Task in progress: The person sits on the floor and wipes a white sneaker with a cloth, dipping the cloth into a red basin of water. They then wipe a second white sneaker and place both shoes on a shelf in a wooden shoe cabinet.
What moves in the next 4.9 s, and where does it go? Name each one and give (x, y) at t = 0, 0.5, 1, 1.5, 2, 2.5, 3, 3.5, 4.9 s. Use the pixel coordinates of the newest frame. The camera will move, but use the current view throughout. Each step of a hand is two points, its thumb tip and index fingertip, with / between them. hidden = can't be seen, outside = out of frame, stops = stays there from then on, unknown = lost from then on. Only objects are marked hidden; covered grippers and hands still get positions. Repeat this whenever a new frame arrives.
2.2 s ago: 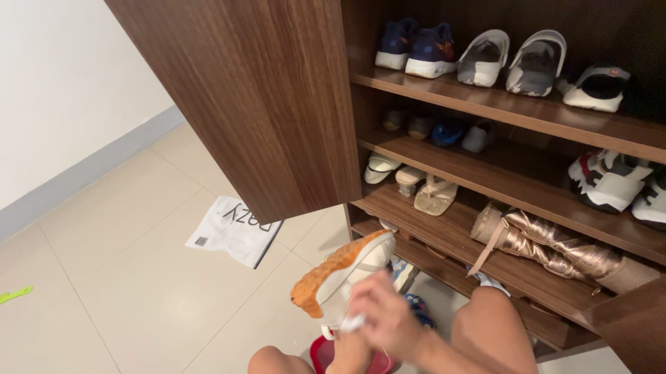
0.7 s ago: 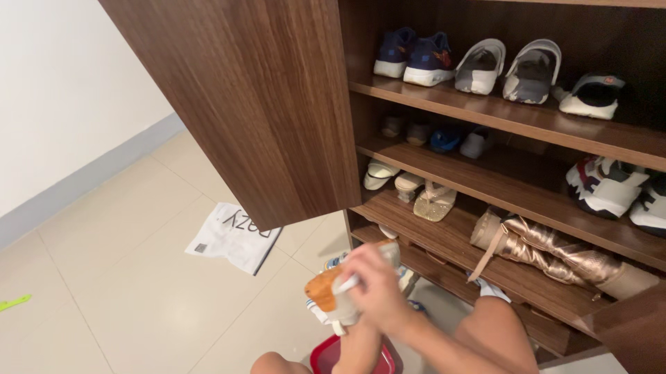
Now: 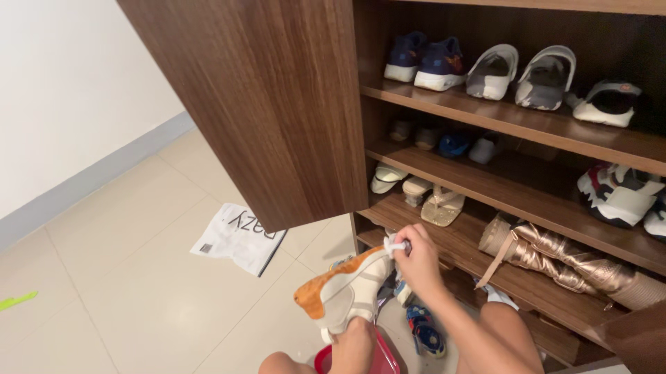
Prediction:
white sneaker with orange sole: (348, 290) (345, 292) (348, 289) (348, 290) (356, 292) (340, 281) (336, 279) (326, 278) (330, 279)
small white cloth: (394, 246) (381, 260) (401, 251) (397, 256) (410, 260) (402, 278) (395, 277) (406, 286) (385, 281)
left hand: (367, 319)/(367, 308) (372, 322)/(371, 307) (375, 313)/(371, 300) (375, 312)/(372, 295) (383, 312)/(376, 293) (347, 281)/(335, 280) (340, 274)/(334, 272) (315, 269)/(309, 270) (336, 271)/(329, 275)
right hand: (391, 252)/(393, 247) (385, 264)/(385, 260) (411, 255)/(411, 254) (409, 263)/(405, 256) (407, 268)/(401, 258) (396, 281)/(395, 272) (390, 281)/(388, 271) (402, 289)/(409, 281) (381, 287)/(381, 277)

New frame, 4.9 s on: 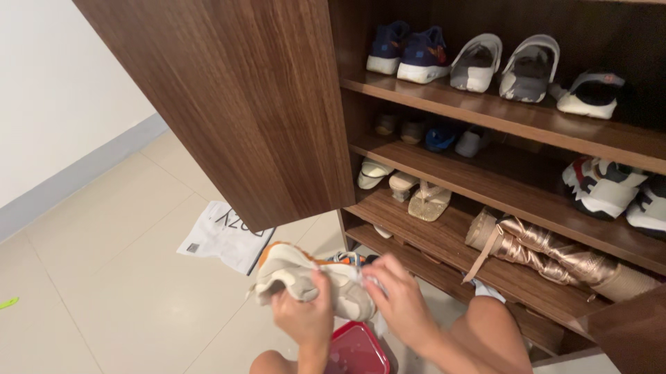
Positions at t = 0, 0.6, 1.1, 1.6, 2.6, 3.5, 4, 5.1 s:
small white cloth: (369, 279) (365, 288) (367, 286) (368, 283) (388, 299) (370, 272) (360, 268) (369, 271)
left hand: (320, 271)/(313, 274) (304, 268)/(299, 277) (306, 268)/(299, 277) (318, 270)/(312, 281) (303, 267)/(296, 278) (322, 269)/(315, 277) (316, 265)/(310, 280) (318, 269)/(313, 282)
right hand: (366, 285)/(365, 275) (368, 295)/(366, 287) (369, 291)/(369, 283) (370, 288)/(369, 280) (387, 301)/(386, 292) (372, 275)/(375, 269) (371, 288)/(359, 272) (361, 275)/(367, 264)

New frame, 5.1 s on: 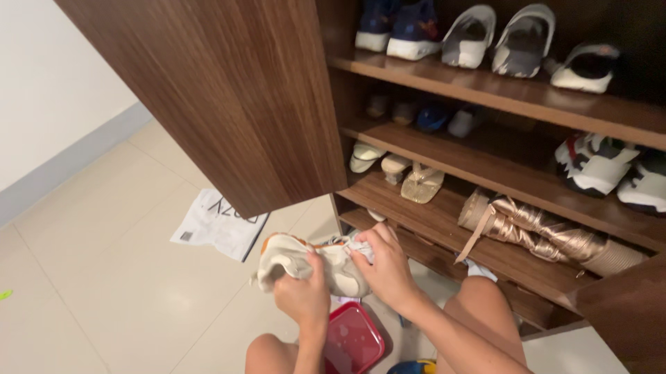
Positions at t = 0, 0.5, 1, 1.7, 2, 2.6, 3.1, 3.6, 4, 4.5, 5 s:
white sneaker with orange sole: (312, 264) (296, 263) (298, 260) (305, 262) (308, 260) (315, 268) (346, 259) (348, 260) (348, 256) (350, 246) (351, 258)
small white cloth: (361, 250) (348, 266) (356, 262) (373, 264) (374, 264) (378, 264) (400, 232) (379, 235) (377, 243) (361, 257) (384, 233)
left hand: (310, 250)/(306, 264) (295, 248)/(294, 262) (299, 251)/(293, 261) (309, 254)/(309, 263) (318, 255)/(317, 270) (306, 254)/(309, 261) (333, 264)/(337, 251) (333, 262)/(341, 250) (335, 260)/(342, 247) (362, 272)/(361, 250) (378, 278)/(374, 260)
right hand: (353, 254)/(359, 244) (345, 269)/(350, 256) (354, 267)/(357, 256) (362, 265)/(366, 259) (365, 262)/(368, 256) (372, 263)/(373, 255) (397, 233)/(403, 219) (383, 243)/(376, 230) (382, 249)/(374, 239) (381, 255)/(369, 241) (386, 238)/(382, 228)

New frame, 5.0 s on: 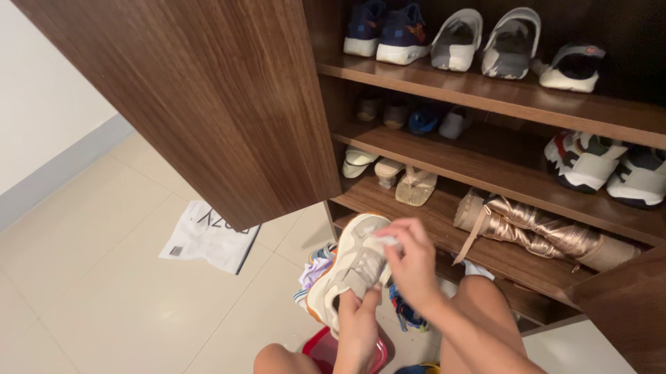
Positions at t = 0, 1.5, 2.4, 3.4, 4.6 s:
white sneaker with orange sole: (350, 268) (346, 271) (335, 274) (365, 283) (335, 272)
small white cloth: (383, 242) (401, 213) (372, 237) (367, 251) (358, 254)
left hand: (378, 288)/(373, 269) (374, 294)/(369, 275) (357, 294)/(354, 275) (349, 294)/(352, 286) (360, 285)/(355, 276)
right hand: (385, 246)/(380, 237) (407, 223)/(399, 211) (393, 251)/(372, 234) (369, 256)/(352, 235) (361, 260)/(358, 249)

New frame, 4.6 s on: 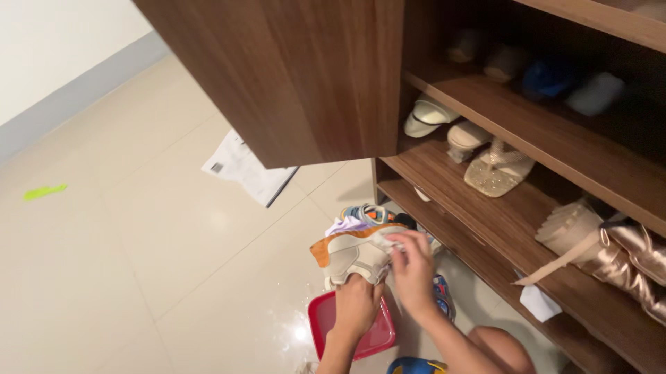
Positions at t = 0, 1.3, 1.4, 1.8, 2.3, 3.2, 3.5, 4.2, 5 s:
white sneaker with orange sole: (357, 256) (332, 270) (326, 268) (330, 283) (319, 280) (291, 271) (296, 274) (296, 274) (301, 274)
small white cloth: (389, 243) (362, 273) (356, 287) (355, 283) (336, 304) (348, 320) (349, 330) (358, 330) (353, 306)
left hand: (382, 279)/(380, 266) (351, 305)/(348, 299) (348, 304)/(343, 300) (346, 323)/(343, 315) (336, 319)/(336, 305) (300, 291)/(297, 283) (305, 293)/(303, 286) stops
right hand: (392, 251)/(391, 237) (354, 276)/(356, 269) (346, 288)/(346, 282) (346, 284)/(349, 279) (330, 307)/(332, 300) (341, 352)/(345, 324) (358, 327)/(353, 321) (363, 336)/(360, 319) (351, 309)/(344, 309)

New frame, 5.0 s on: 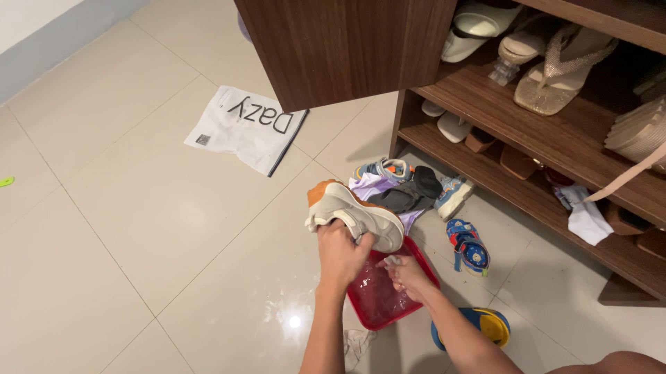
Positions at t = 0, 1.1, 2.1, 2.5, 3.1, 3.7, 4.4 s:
white sneaker with orange sole: (356, 216) (364, 217) (362, 213) (366, 210) (364, 218) (367, 210) (374, 212)
small white cloth: (390, 262) (394, 266) (388, 254) (392, 279) (403, 255) (403, 236) (397, 222)
left hand: (369, 235)/(361, 229) (378, 237)/(371, 228) (374, 230)/(366, 221) (355, 208)/(364, 216) (348, 209)/(356, 212) (335, 207)/(352, 205) (338, 205)/(358, 201)
right hand: (389, 265)/(381, 266) (389, 261)/(380, 263) (389, 256)/(385, 255) (394, 273)/(391, 268) (399, 268)/(404, 263) (412, 228)/(412, 221) (402, 223)/(404, 213)

